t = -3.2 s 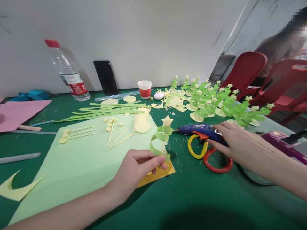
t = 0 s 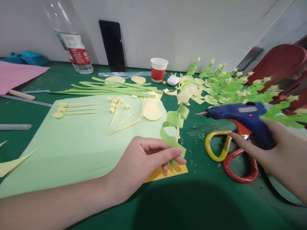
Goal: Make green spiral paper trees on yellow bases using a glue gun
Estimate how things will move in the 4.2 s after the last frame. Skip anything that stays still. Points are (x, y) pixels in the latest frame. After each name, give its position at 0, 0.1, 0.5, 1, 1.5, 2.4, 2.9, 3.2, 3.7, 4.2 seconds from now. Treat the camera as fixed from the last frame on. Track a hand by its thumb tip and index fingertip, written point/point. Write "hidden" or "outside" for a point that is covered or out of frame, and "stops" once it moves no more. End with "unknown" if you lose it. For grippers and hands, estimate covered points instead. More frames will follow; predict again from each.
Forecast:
green spiral paper tree with star: (175, 127) (174, 128) (175, 126) (174, 125) (178, 125) (182, 126) (182, 126) (183, 127) (184, 129) (184, 130)
blue hot glue gun: (242, 117) (243, 119) (247, 129) stops
left hand: (183, 151)/(187, 164) (182, 151)/(188, 163) (182, 151)/(189, 164) (183, 151)/(188, 162) (183, 153)/(192, 167) (184, 158)/(188, 168) (184, 157)/(192, 170) (185, 162)/(195, 177) (188, 164)/(200, 178) (187, 163)/(196, 176)

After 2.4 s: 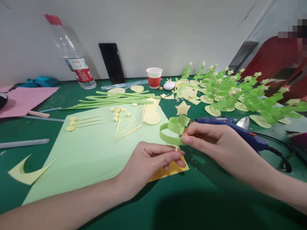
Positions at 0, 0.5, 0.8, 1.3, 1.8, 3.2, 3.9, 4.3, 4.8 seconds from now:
green spiral paper tree with star: (176, 127) (176, 128) (177, 128) (178, 130) (178, 131) (182, 132) (184, 139) (186, 143) (186, 143)
left hand: (180, 155)/(185, 164) (180, 155)/(188, 165) (182, 159)/(190, 171) (184, 160)/(193, 170) (183, 159)/(191, 169) (187, 159)/(189, 179) (188, 160)/(186, 175) (183, 155)/(181, 179) (184, 156)/(179, 179)
right hand: (180, 138)/(185, 149) (178, 144)/(183, 148) (178, 144)/(183, 148) (179, 144)/(182, 137) (180, 145)/(191, 146) (195, 124)/(192, 117) (193, 130)/(197, 130) (193, 134)/(197, 134) (195, 135)/(201, 139)

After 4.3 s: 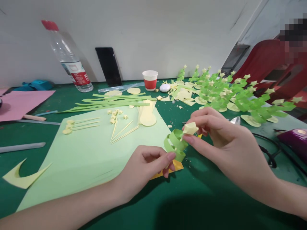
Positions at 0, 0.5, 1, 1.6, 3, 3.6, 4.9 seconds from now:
green spiral paper tree with star: (178, 142) (177, 143) (178, 136) (183, 131) (168, 133) (161, 130) (155, 123)
left hand: (176, 155)/(173, 177) (177, 155)/(172, 177) (178, 157)/(174, 168) (165, 129)/(164, 135) (168, 131)/(166, 134) (160, 122)/(157, 127) (144, 110)/(157, 118)
right hand: (184, 134)/(187, 134) (185, 135)/(190, 139) (184, 124)/(191, 131) (186, 121)/(187, 128) (174, 132)/(167, 139) (174, 120)/(162, 117) (155, 104)/(151, 111)

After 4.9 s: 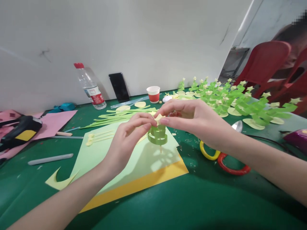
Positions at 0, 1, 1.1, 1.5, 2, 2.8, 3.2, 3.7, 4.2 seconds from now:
green spiral paper tree with star: (158, 133) (159, 136) (154, 128) (145, 121) (145, 123) (164, 146) (159, 151) (159, 154) (160, 158)
blue hot glue gun: (233, 134) (233, 134) (233, 134) (233, 134) (233, 134) (219, 131) (216, 130) (203, 153) (203, 157)
pale yellow paper circle base: hidden hidden hidden (155, 130) (165, 158) (170, 173) stops
left hand: (149, 124)/(159, 129) (160, 127)/(161, 131) (153, 122)/(153, 126) (145, 115)/(144, 118) (145, 117)/(144, 119) (163, 140)/(160, 146) (156, 145)/(154, 153) (158, 149)/(158, 151) (160, 152)/(161, 155)
right hand: (156, 121)/(154, 124) (155, 121)/(149, 121) (158, 115)/(150, 108) (156, 137)/(157, 132) (169, 152)/(165, 156) (223, 136)/(234, 142) (225, 144)/(221, 135) (206, 175)/(207, 152) (208, 175)/(205, 153)

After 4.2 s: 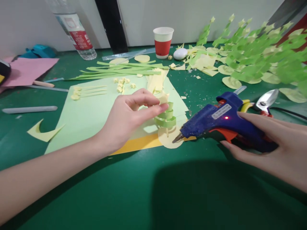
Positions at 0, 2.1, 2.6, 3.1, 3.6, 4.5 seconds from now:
green spiral paper tree with star: (166, 116) (167, 116) (180, 118) (184, 122) stops
blue hot glue gun: (225, 121) hidden (267, 85) (256, 92) (253, 94) (261, 96)
left hand: (166, 108)/(166, 112) (167, 110)/(165, 115) (175, 113)/(177, 121) (178, 120)/(181, 125) (175, 124)/(185, 131) (178, 124)/(183, 130)

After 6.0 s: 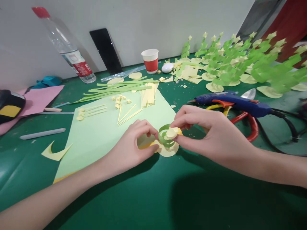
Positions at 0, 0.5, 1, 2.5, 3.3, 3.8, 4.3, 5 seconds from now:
green spiral paper tree with star: (168, 135) (166, 135) (168, 136) (150, 114) (154, 117) stops
pale yellow paper circle base: (168, 148) (167, 148) (168, 148) (155, 127) (158, 129) stops
left hand: (159, 143)/(157, 144) (168, 147)/(156, 137) (171, 144)/(166, 145) (154, 122)/(147, 127) (157, 124)/(150, 131) (158, 124)/(151, 131) (158, 125)/(154, 128) (159, 126)/(155, 127)
right hand: (174, 135)/(170, 138) (179, 135)/(173, 140) (178, 136)/(173, 139) (179, 124)/(171, 123) (170, 136)/(159, 140) stops

